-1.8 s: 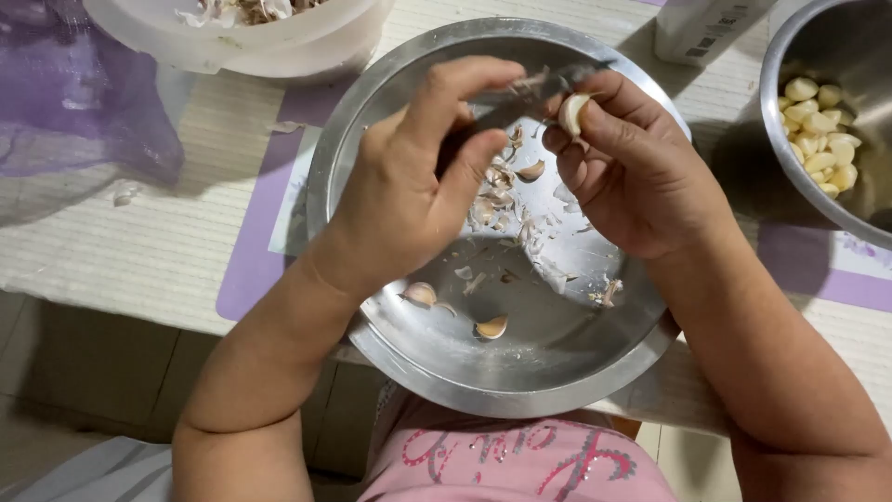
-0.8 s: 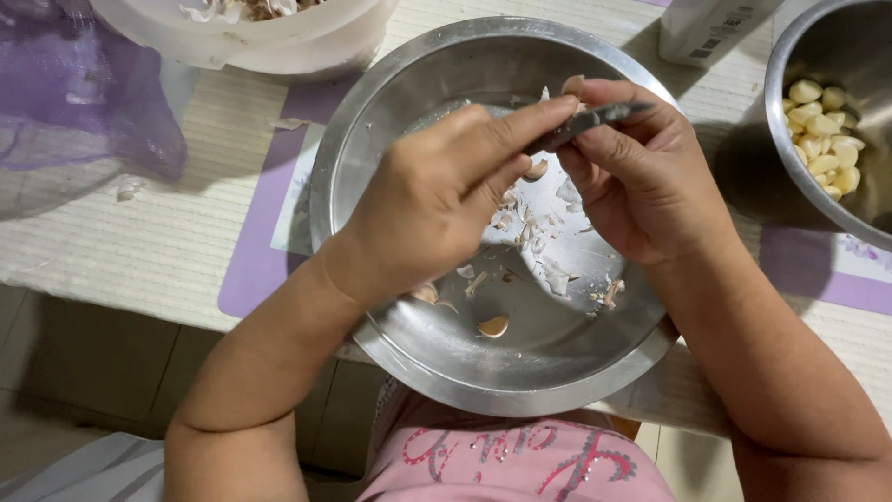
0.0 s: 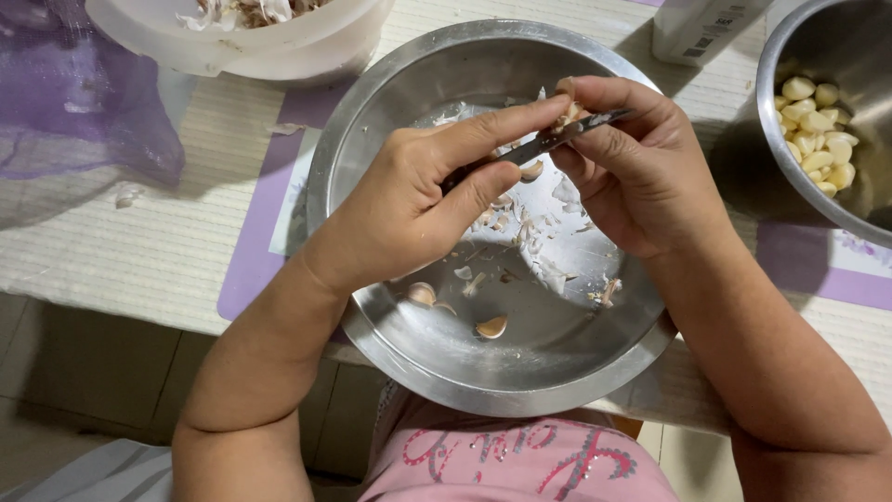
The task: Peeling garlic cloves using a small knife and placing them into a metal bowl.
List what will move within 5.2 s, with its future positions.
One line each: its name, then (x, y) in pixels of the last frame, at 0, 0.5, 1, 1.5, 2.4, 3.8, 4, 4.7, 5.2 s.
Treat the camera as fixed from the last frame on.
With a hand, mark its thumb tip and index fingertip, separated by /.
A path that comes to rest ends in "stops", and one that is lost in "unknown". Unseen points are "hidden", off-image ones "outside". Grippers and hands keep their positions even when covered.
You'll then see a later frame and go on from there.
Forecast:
small knife: (541, 142) (547, 113) (556, 127) (522, 74) (556, 127) (547, 133) (532, 119) (553, 129) (520, 87)
partly peeled garlic clove: (567, 114) (564, 118) (567, 120) (557, 106) (573, 104) (577, 104) (576, 110) (579, 102) (586, 96)
left hand: (517, 171)/(556, 102) (507, 154)/(546, 94) (507, 164)/(550, 105) (483, 126)/(506, 54) (513, 164)/(545, 110) (518, 165)/(560, 102) (514, 154)/(554, 86) (515, 167)/(564, 105) (496, 135)/(526, 56)
right hand: (577, 135)/(574, 90) (579, 128)/(574, 94) (575, 142)/(574, 97) (568, 133)/(556, 88) (572, 134)/(579, 84) (570, 136)/(594, 96) (589, 126)/(608, 92) (564, 135)/(600, 80) (596, 118)/(595, 54)

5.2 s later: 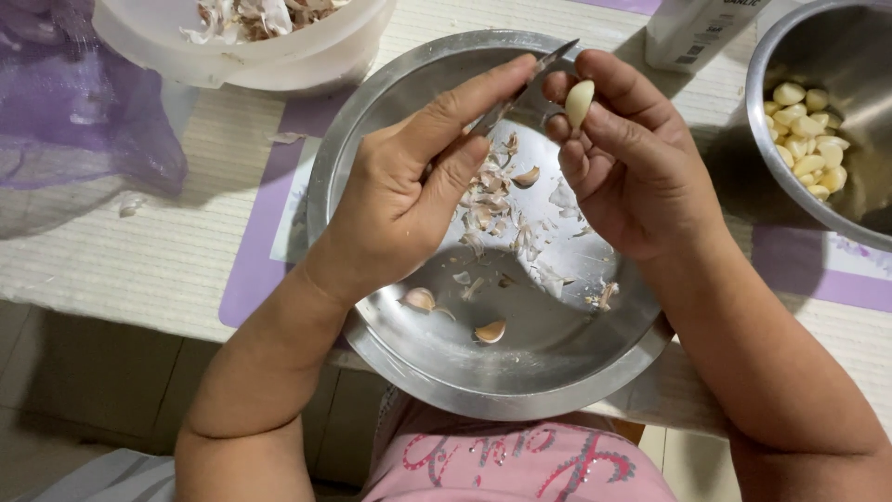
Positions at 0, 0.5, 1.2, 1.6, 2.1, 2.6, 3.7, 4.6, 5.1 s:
small knife: (513, 96) (519, 100) (522, 92) (508, 99) (508, 117) (544, 169) (546, 147) (547, 164) (556, 141)
brown-skinned garlic clove: (525, 179) (525, 179) (525, 179) (525, 179) (532, 154) (538, 134) (522, 244) stops
left hand: (490, 142)/(518, 66) (489, 145)/(519, 82) (485, 139)/(508, 74) (485, 135)/(498, 86) (493, 148)/(512, 103) (516, 196)/(541, 124) (528, 178)/(554, 115) (520, 198)/(544, 119) (501, 183)/(547, 128)
right hand: (589, 124)/(586, 63) (574, 129)/(581, 92) (627, 105)/(625, 61) (555, 203)/(522, 174) (545, 192)/(504, 186) (559, 143)/(535, 96) (814, 151)/(798, 134) (591, 139)/(575, 87) (573, 156)/(578, 99)

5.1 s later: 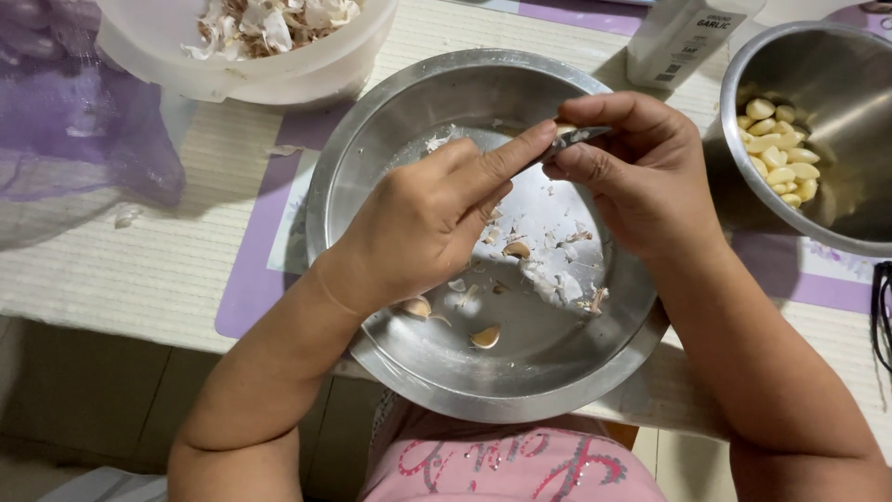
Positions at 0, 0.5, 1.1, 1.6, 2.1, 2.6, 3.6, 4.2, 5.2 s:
small knife: (551, 148) (544, 168) (566, 165) (535, 154) (553, 181) (538, 142) (566, 151) (545, 167) (542, 162)
pale peeled garlic clove: (563, 130) (565, 140) (573, 145) (572, 144) (569, 147) (568, 149) (569, 137) (563, 140) (574, 137)
left hand: (499, 188)/(542, 134) (511, 201)/(544, 131) (486, 197)/(553, 147) (510, 195)/(543, 124) (517, 214)/(552, 146) (498, 185)/(532, 129) (498, 194)/(549, 148) (511, 200)/(544, 129) (504, 196)/(538, 125)
right hand: (566, 162)/(569, 110) (566, 168)/(576, 98) (573, 175)/(602, 90) (585, 154)/(581, 119) (582, 153)/(571, 113) (582, 160)/(572, 121) (574, 160)/(586, 101) (571, 160)/(588, 86) (591, 153)/(591, 122)

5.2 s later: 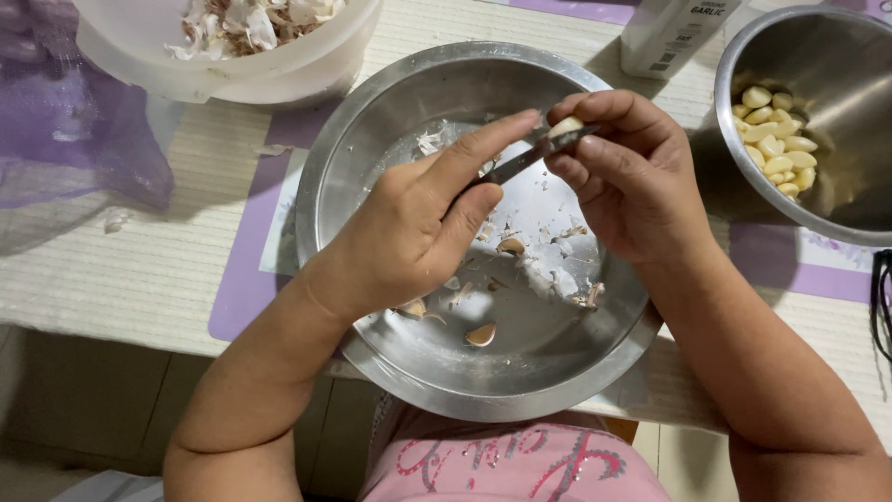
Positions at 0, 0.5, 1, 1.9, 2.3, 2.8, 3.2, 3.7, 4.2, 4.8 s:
small knife: (530, 156) (543, 164) (498, 104) (515, 123) (541, 158) (513, 125) (523, 124) (504, 126) (500, 148) (519, 151)
brown-skinned garlic clove: (510, 247) (510, 247) (510, 247) (510, 247) (510, 247) (510, 247) (510, 247) (520, 211) (531, 170) (564, 142)
left hand: (492, 192)/(525, 119) (501, 196)/(544, 134) (471, 156)/(495, 97) (490, 175)/(516, 106) (499, 196)/(536, 130) (482, 169)/(516, 105) (491, 165)/(515, 110) (479, 160)/(499, 111) (490, 176)/(503, 119) (492, 186)/(511, 138)
right hand: (582, 145)/(581, 114) (564, 170)/(582, 107) (562, 167)/(583, 101) (585, 146)/(592, 76) (578, 153)/(580, 100) (587, 142)/(583, 114) (667, 116)/(662, 91) (513, 256)/(500, 249) (536, 190)/(524, 155) (578, 141)/(562, 114)

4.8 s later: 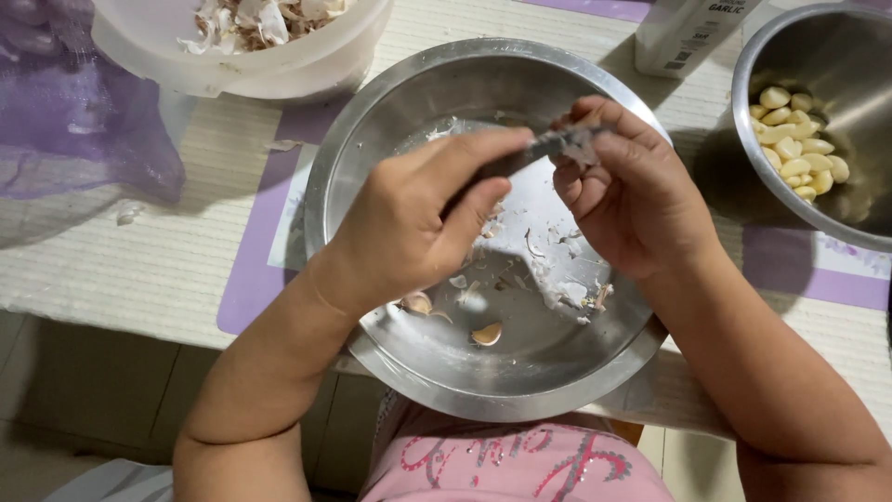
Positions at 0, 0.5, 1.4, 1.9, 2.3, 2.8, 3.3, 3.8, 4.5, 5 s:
small knife: (532, 151) (555, 180) (555, 173) (550, 165) (516, 130) (511, 114) (543, 170) (552, 167) (560, 161) (539, 149)
brown-skinned garlic clove: (578, 142) (566, 141) (563, 140) (561, 140) (546, 161) (567, 142) (559, 139) (562, 142) stops
left hand: (503, 186)/(525, 138) (522, 207)/(552, 150) (524, 207)/(545, 158) (515, 198)/(542, 151) (492, 163)/(520, 118) (487, 151)/(500, 110) (521, 200)/(542, 124) (523, 200)/(545, 129) (516, 191)/(549, 143) (509, 180)/(545, 129)
right hand: (592, 141)/(576, 113) (575, 165)/(563, 120) (570, 167)/(561, 128) (568, 165)/(567, 128) (560, 172)/(546, 142) (581, 142)/(570, 121) (576, 152)/(565, 112) (573, 159)/(562, 118) (566, 171)/(566, 125) (573, 158)/(568, 118)

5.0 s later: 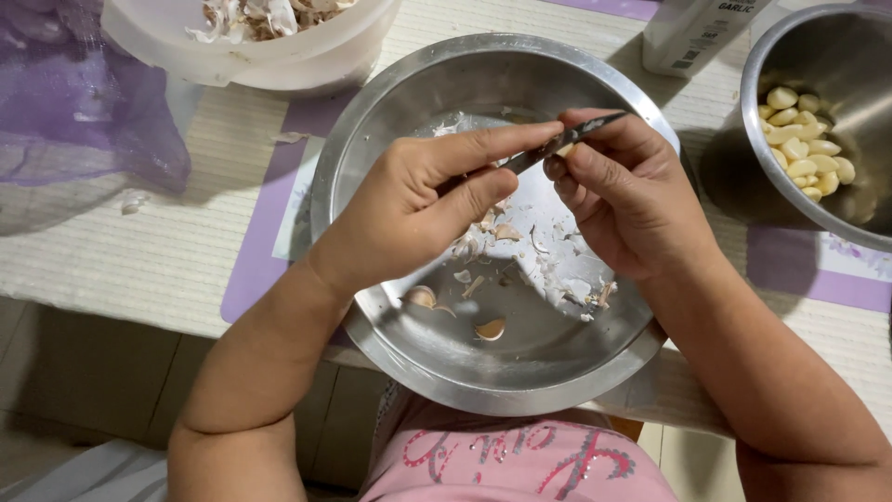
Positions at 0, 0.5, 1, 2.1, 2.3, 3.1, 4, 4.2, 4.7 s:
small knife: (544, 149) (552, 160) (540, 129) (543, 167) (549, 162) (546, 150) (537, 145) (536, 141) (545, 167)
brown-skinned garlic clove: (566, 148) (568, 144) (581, 142) (566, 135) (573, 133) (576, 132) (567, 135) (569, 131) (571, 127)
left hand: (513, 181)/(550, 129) (521, 191)/(555, 142) (510, 168)/(539, 111) (517, 199)/(556, 124) (515, 197)/(557, 130) (513, 191)/(553, 125) (513, 180)/(555, 114) (506, 174)/(551, 114) (515, 197)/(557, 112)
right hand: (577, 159)/(572, 119) (568, 164)/(573, 126) (583, 154)/(590, 124) (567, 166)/(597, 83) (561, 165)/(600, 85) (556, 162)/(608, 68) (575, 149)/(589, 91) (583, 150)/(584, 95) (586, 151)/(591, 110)

